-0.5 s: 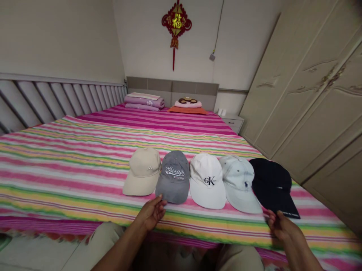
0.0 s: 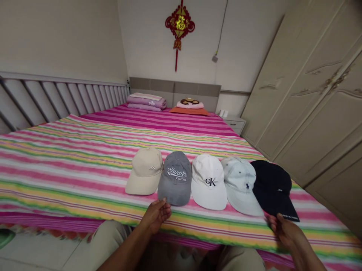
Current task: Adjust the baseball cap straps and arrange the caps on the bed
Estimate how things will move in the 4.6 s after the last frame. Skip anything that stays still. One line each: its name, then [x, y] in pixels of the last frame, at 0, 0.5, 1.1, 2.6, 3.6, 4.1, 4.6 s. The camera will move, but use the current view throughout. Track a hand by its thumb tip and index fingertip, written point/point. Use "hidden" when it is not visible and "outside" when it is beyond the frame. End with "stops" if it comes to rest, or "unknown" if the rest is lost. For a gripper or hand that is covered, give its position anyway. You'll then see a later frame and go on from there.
left hand: [167, 198]/[165, 202] [148, 195]/[148, 198] [144, 192]/[144, 196] [143, 192]/[145, 199] [166, 199]/[164, 202] [168, 198]/[166, 201] [144, 195]/[143, 198]
right hand: [272, 216]/[274, 215] [250, 214]/[251, 216] [242, 207]/[248, 215] [272, 214]/[277, 217] [214, 204]/[216, 214] [213, 203]/[215, 210] [241, 209]/[244, 214]

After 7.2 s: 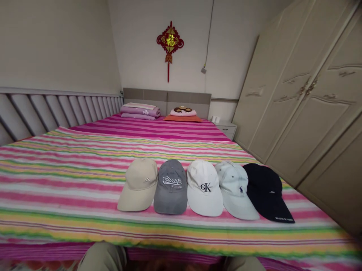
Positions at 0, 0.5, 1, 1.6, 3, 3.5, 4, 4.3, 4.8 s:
beige baseball cap: [139, 183] [139, 183] [139, 183] [139, 183] [140, 184] [142, 200] [174, 252] [181, 258] outside
left hand: [172, 252]/[169, 256] [185, 173]/[186, 170] [169, 254]/[161, 257] [150, 232]/[144, 199] [132, 208]/[129, 203] [138, 240]/[137, 228] [140, 234]/[152, 231] [148, 241]/[158, 225] [168, 238]/[168, 229]

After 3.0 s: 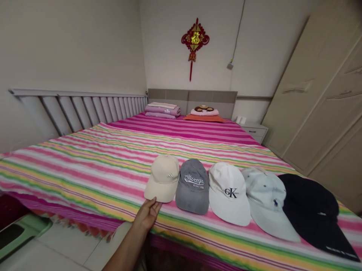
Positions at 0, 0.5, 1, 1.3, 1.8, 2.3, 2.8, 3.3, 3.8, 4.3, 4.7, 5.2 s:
beige baseball cap: [163, 178] [167, 192] [199, 249] [208, 256] [211, 270] outside [206, 266] [186, 259] [172, 259] [160, 257] [161, 249] [164, 241]
left hand: [157, 199]/[154, 193] [162, 228]/[161, 217] [167, 223]/[176, 223] [176, 231]/[184, 218] [195, 233]/[195, 224] [200, 227]/[197, 231] [190, 216]/[190, 221] unknown

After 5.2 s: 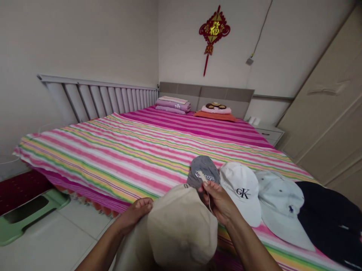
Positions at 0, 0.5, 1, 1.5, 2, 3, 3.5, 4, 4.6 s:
beige baseball cap: [182, 227] [154, 192] [157, 155] [154, 165] stops
gray Always baseball cap: [204, 172] [204, 172] [204, 172] [204, 172] [193, 193] [207, 248] [205, 251] stops
left hand: [153, 204]/[152, 210] [141, 187]/[145, 184] [145, 155]/[149, 158] [143, 158]/[143, 158] [177, 174]/[185, 180] [208, 221]/[207, 217] [214, 223]/[208, 220] [213, 221]/[212, 224] [206, 222]/[211, 225]
right hand: [203, 182]/[205, 187] [208, 206]/[210, 210] [210, 213]/[211, 219] [211, 208]/[210, 213] [208, 213]/[205, 211] [214, 221]/[215, 218] [222, 225]/[213, 219] [220, 224]/[216, 230] [217, 224]/[212, 231]

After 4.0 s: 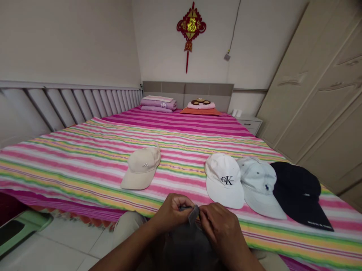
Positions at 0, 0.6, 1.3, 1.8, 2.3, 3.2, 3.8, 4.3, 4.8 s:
gray Always baseball cap: [188, 242] [189, 242] [191, 243] [188, 240] [193, 240] [173, 225] [141, 190] [138, 169] [140, 170]
left hand: [196, 211]/[197, 214] [192, 213]/[196, 216] [195, 214]/[197, 218] [195, 212]/[193, 214] [196, 211]/[195, 214] [159, 184]/[158, 189] [129, 163]/[130, 166] [133, 143]/[135, 143] [130, 152]/[129, 155]
right hand: [203, 212]/[200, 219] [201, 213]/[197, 220] [204, 217]/[197, 217] [202, 216]/[194, 205] [208, 199]/[203, 207] [200, 185]/[200, 194] [166, 159]/[169, 157] unknown

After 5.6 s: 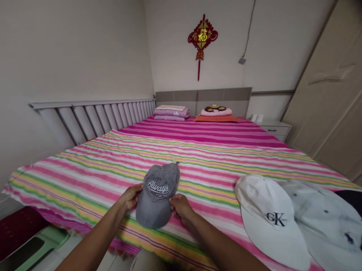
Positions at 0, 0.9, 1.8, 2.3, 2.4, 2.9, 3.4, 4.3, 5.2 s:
white CK baseball cap: [270, 215] [270, 215] [255, 213] outside outside outside outside outside [243, 269]
left hand: [147, 189]/[147, 185] [146, 188]/[144, 187] [215, 222]/[228, 232] [239, 247]/[237, 233] [247, 256]/[244, 243] outside outside [235, 227]/[229, 231] outside/[217, 262]
right hand: [170, 196]/[168, 202] [178, 202]/[177, 207] [289, 264]/[292, 263] outside outside outside outside outside [267, 212]/[255, 209]

